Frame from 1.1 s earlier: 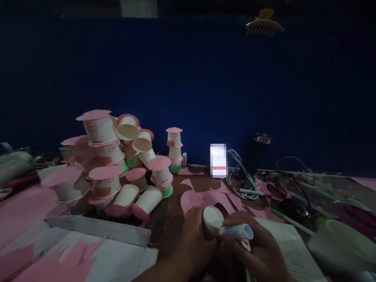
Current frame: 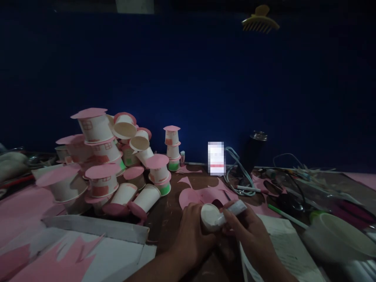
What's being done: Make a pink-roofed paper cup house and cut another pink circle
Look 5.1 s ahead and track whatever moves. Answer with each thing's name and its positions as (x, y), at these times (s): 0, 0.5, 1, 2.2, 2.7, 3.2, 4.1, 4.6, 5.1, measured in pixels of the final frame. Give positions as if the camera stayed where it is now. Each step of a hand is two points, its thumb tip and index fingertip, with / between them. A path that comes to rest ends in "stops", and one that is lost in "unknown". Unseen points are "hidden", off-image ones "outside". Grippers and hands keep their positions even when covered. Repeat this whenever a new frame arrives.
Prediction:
white and blue glue tube: (231, 212) (237, 212) (236, 220) (239, 208) (235, 209) (233, 210) (236, 214) (240, 209) (236, 210)
left hand: (215, 235)/(211, 213) (217, 229)/(209, 207) (216, 228)/(209, 204) (219, 230)/(210, 202) (219, 235)/(208, 204) (216, 233)/(210, 207) (217, 229)/(209, 206) (217, 230)/(206, 202) (220, 233)/(206, 207)
right hand: (225, 209)/(225, 209) (227, 208)/(229, 209) (225, 217)/(229, 213) (233, 203)/(231, 202) (229, 204)/(229, 205) (226, 207)/(227, 206) (228, 207)/(229, 210) (232, 203)/(233, 206) (228, 206)/(230, 207)

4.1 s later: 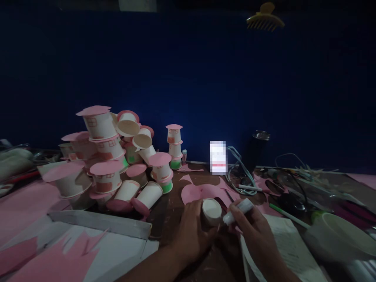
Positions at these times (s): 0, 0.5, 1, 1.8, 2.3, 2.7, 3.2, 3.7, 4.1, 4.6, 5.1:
white and blue glue tube: (238, 211) (242, 207) (238, 208) (237, 218) (238, 223) (237, 219) (240, 212) (236, 212) (235, 213) (237, 215) (241, 211)
right hand: (230, 205)/(231, 208) (235, 201)/(235, 204) (230, 204)/(232, 204) (226, 215)/(223, 209) (227, 220)/(222, 212) (228, 219)/(222, 213) (231, 209)/(232, 207) (227, 210)/(227, 206) (226, 212)/(227, 207) (227, 212)/(228, 210) (228, 210)/(231, 210)

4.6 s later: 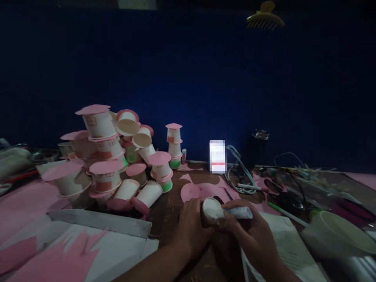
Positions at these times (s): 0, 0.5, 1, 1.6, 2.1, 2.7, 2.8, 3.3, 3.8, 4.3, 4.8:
white and blue glue tube: (237, 213) (241, 210) (239, 208) (240, 207) (238, 209) (238, 212) (238, 212) (240, 216) (240, 216) (241, 205) (239, 205)
left hand: (214, 226)/(209, 205) (215, 229)/(211, 206) (214, 230)/(212, 207) (221, 228)/(212, 209) (219, 229)/(211, 209) (217, 229)/(212, 208) (217, 230)/(211, 208) (214, 231)/(213, 208) (217, 231)/(212, 203) (220, 233)/(204, 196) (217, 223)/(209, 203)
right hand: (226, 211)/(227, 209) (228, 208)/(231, 208) (231, 203)/(233, 205) (233, 204)/(233, 202) (229, 204)/(231, 204) (227, 210)/(228, 207) (226, 211)/(228, 208) (228, 214)/(228, 212) (229, 211)/(232, 212) (237, 199)/(237, 200) (234, 202)/(233, 201)

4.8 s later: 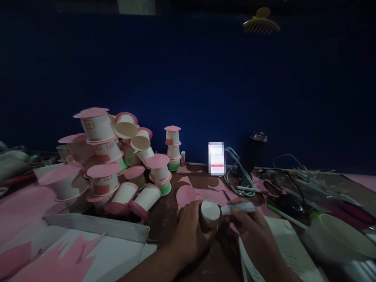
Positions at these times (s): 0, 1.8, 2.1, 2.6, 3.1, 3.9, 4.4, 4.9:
right hand: (232, 206)/(232, 204) (232, 205)/(231, 205) (230, 205)/(229, 205) (226, 208)/(228, 207) (227, 214)/(229, 213) (235, 202)/(235, 202) (236, 200)/(233, 196) (227, 204)/(230, 196)

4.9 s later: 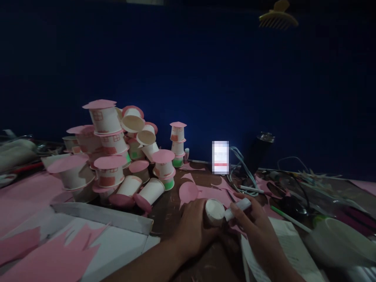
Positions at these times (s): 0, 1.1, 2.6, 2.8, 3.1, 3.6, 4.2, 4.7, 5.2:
white paper cup: (214, 213) (214, 213) (217, 217) (216, 217) (221, 221) stops
white and blue glue tube: (237, 209) (239, 211) (257, 203) (262, 209) stops
pink paper circle: (189, 193) (189, 193) (189, 193) (189, 193) (189, 193) (191, 192) (203, 180) (219, 211) (233, 200)
left hand: (220, 231)/(214, 207) (219, 230)/(214, 207) (222, 236)/(213, 207) (226, 244)/(211, 199) (189, 196)/(192, 178) (183, 188)/(184, 189) (194, 179)/(193, 180) unknown
right hand: (232, 202)/(234, 195) (232, 212)/(238, 195) (254, 198)/(263, 201) (257, 196)/(262, 193) (258, 197)/(258, 191) (250, 200)/(245, 198) (251, 199)/(247, 196) (240, 204)/(234, 214) (248, 201)/(255, 215)

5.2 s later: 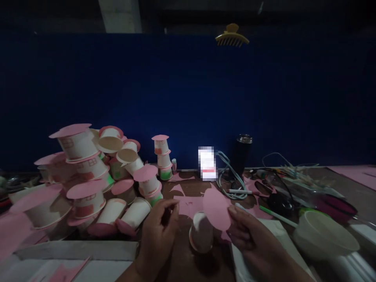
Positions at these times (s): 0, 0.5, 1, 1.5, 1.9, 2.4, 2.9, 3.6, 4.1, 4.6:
white paper cup: (201, 233) (201, 233) (201, 233) (200, 233) (200, 227) (198, 235) (197, 236) (195, 246) stops
pink paper circle: (217, 209) (206, 225) (182, 200) (187, 210) (200, 245) (198, 235) (197, 230) (194, 235) (195, 234) (197, 231)
left hand: (178, 209)/(180, 205) (195, 215)/(188, 225) (168, 202)/(162, 210) (171, 209)/(168, 215) (185, 245)/(183, 237) (188, 233)/(184, 227) (187, 219)/(181, 222) (187, 216)/(181, 220) (188, 213)/(184, 217) (188, 217)/(181, 225)
right hand: (229, 209)/(237, 221) (217, 217)/(228, 231) (207, 241)/(215, 199) (199, 235)/(213, 199) (200, 244)/(210, 204) (197, 246)/(196, 218) (203, 248)/(202, 209) (206, 226)/(217, 236) (204, 236)/(217, 244) (205, 229)/(219, 240)

